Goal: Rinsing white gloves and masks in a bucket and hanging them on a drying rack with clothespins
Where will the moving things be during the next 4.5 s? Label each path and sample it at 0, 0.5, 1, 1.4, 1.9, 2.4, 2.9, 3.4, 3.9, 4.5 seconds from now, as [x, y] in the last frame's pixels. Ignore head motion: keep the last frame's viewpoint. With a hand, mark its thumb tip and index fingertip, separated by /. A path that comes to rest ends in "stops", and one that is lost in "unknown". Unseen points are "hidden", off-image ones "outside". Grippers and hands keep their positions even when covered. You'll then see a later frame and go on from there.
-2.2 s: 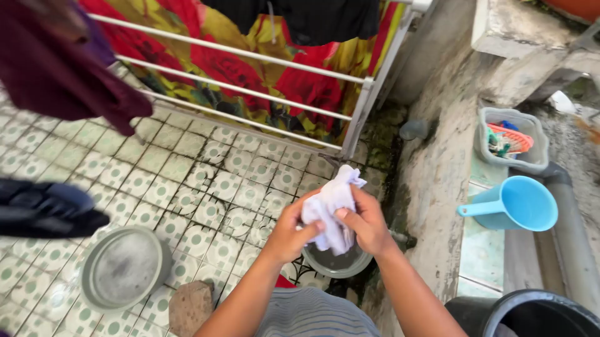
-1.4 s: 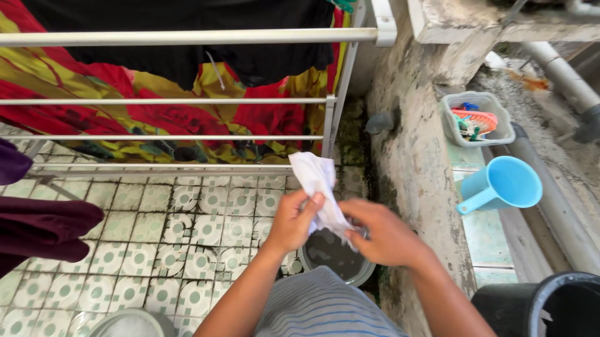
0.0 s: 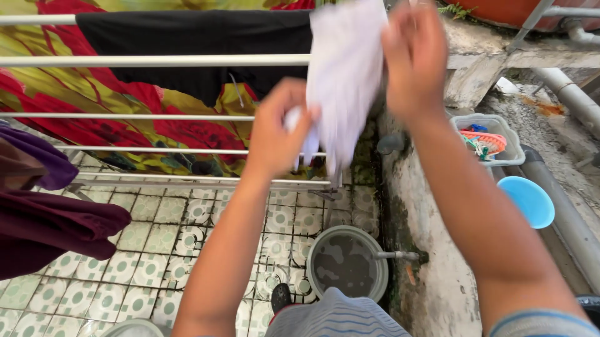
white glove: [345, 80] [326, 88] [321, 89] [324, 74] [327, 72] [328, 74] [324, 74] [336, 70] stops
white glove: [300, 131] [294, 134] [287, 130] [276, 116] [286, 116] [295, 62] [273, 78] [308, 146] [344, 170] [317, 178]
left hand: [315, 108]/[315, 100] [314, 93]/[306, 66] [302, 75]/[294, 87] [290, 74]/[296, 83] [302, 71]/[307, 62] [317, 55]/[301, 46] [289, 73]/[270, 66] [308, 122]/[296, 96] [284, 141]/[279, 122] [303, 175]/[277, 151]
right hand: [388, 25]/[395, 33] [319, 76]/[320, 27] [317, 65]/[338, 37] [356, 38]/[352, 42] [348, 75]/[355, 66] [342, 56]/[342, 35] [346, 59]/[341, 37] [311, 145]/[318, 140] [359, 162]/[355, 151] [332, 226]/[344, 226]

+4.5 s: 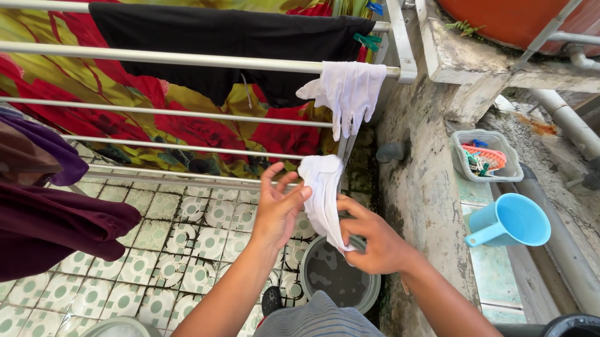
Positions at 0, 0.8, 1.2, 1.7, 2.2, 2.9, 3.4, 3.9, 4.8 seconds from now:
white glove: [323, 195] [325, 217] [306, 114] [312, 107] [295, 98] [303, 94] [296, 93] stops
left hand: [311, 192]/[284, 166] [315, 207]/[309, 180] [294, 110]/[272, 83] [312, 81]/[318, 64] [290, 70]/[284, 67] [286, 89]/[284, 53] [402, 291]/[395, 290] outside outside
right hand: [339, 245]/[352, 246] [344, 192]/[341, 190] [321, 86]/[359, 74] [322, 75]/[322, 58] [312, 78]/[325, 71] [330, 100]/[330, 76] [488, 281]/[485, 280] outside outside

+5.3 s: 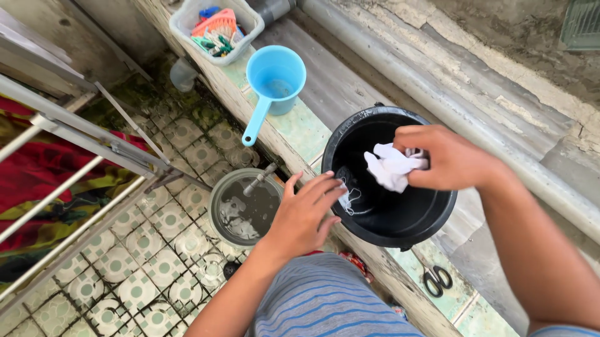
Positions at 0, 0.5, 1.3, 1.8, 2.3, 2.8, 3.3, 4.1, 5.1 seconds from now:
white glove: [397, 164] [298, 181] [173, 284] [146, 285] [160, 265] [148, 208] [176, 226] [156, 252] [130, 285]
white glove: [388, 170] [271, 197] [154, 285] [131, 288] [137, 270] [94, 270] [134, 312] [84, 309] [114, 281]
left hand: [341, 218]/[346, 192] [262, 200]/[254, 199] [145, 310]/[122, 306] [139, 332]/[96, 299] [127, 278]/[119, 277] [93, 268]/[70, 257] [144, 282]/[148, 260] [110, 283]/[109, 297] [138, 286]/[106, 243]
right hand: [413, 173]/[403, 163] [309, 214]/[316, 194] [167, 274]/[179, 259] [144, 251]/[157, 251] [157, 246]/[157, 241] [174, 220]/[172, 204] [183, 216]/[165, 201] [184, 232]/[159, 197] [169, 293]/[96, 278]

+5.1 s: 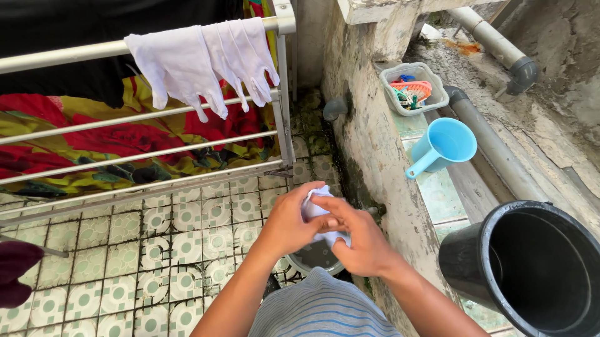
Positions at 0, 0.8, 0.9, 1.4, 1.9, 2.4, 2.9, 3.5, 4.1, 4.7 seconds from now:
white glove: [324, 217] [321, 210] [331, 203] [323, 195] [280, 184] [325, 201] [341, 190] [342, 204] [323, 203] [317, 215]
white glove: [317, 208] [314, 205] [317, 200] [317, 195] [280, 184] [325, 201] [341, 190] [342, 204] [321, 205] [303, 220]
left hand: [336, 220]/[324, 182] [316, 206]/[321, 188] [313, 207]/[320, 192] [330, 208]/[321, 179] [285, 174]/[288, 171] [324, 185]/[336, 201] [345, 213]/[325, 160] [332, 231]/[327, 200] [325, 221]/[319, 179] [296, 218]/[297, 203]
right hand: [337, 240]/[315, 198] [327, 220]/[322, 211] [339, 199]/[339, 193] [331, 192]/[330, 183] [320, 212]/[315, 190] [339, 186]/[310, 185] [327, 197]/[322, 174] [331, 200]/[343, 210] [331, 212]/[318, 174] [335, 207]/[338, 202]

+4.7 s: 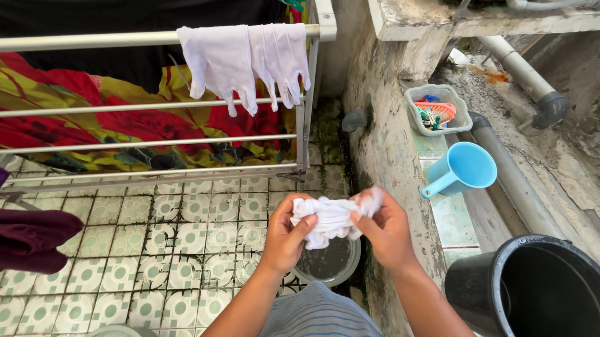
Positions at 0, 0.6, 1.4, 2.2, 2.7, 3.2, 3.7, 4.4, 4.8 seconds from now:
white glove: [333, 217] [323, 231] [331, 224] [295, 170] [306, 165] [314, 160] [314, 160] [312, 156] [318, 156]
white glove: [319, 220] [315, 226] [323, 222] [288, 165] [299, 163] [305, 160] [308, 161] [308, 159] [310, 164]
left hand: [312, 217]/[315, 203] [312, 230]/[317, 206] [322, 219]/[320, 211] [284, 172]/[282, 146] [292, 162]/[286, 139] [298, 153]/[290, 143] [306, 153]/[304, 137] [302, 159]/[309, 121] [311, 159]/[305, 133]
right hand: [352, 211]/[356, 207] [326, 228]/[331, 225] [353, 228]/[356, 229] [300, 184]/[307, 176] [319, 165]/[317, 162] [328, 156]/[334, 150] [320, 168]/[318, 159] [320, 162]/[310, 151] [328, 156]/[324, 155]

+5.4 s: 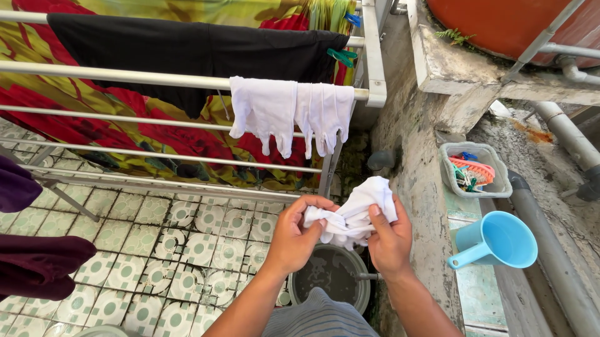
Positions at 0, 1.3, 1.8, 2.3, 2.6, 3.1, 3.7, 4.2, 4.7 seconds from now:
white glove: [361, 208] [308, 220] [198, 173] [159, 75] [172, 96] [119, 68] stops
white glove: [330, 225] [285, 227] [155, 170] [149, 152] [147, 144] [141, 124] [175, 124] [121, 96] [87, 64]
left hand: [323, 222]/[332, 206] [312, 223]/[313, 217] [185, 153]/[145, 134] [140, 35]/[141, 32] [149, 56]/[163, 57] [120, 100]/[115, 42] [147, 105]/[134, 80] [85, 56]/[57, 61] [48, 25]/[48, 23]
right hand: [372, 208]/[374, 191] [309, 231]/[314, 219] [232, 152]/[254, 136] [183, 42]/[176, 15] [192, 79]/[209, 74] [150, 120]/[152, 94] [184, 119]/[200, 107] [152, 92]/[132, 75] [102, 65]/[70, 16]

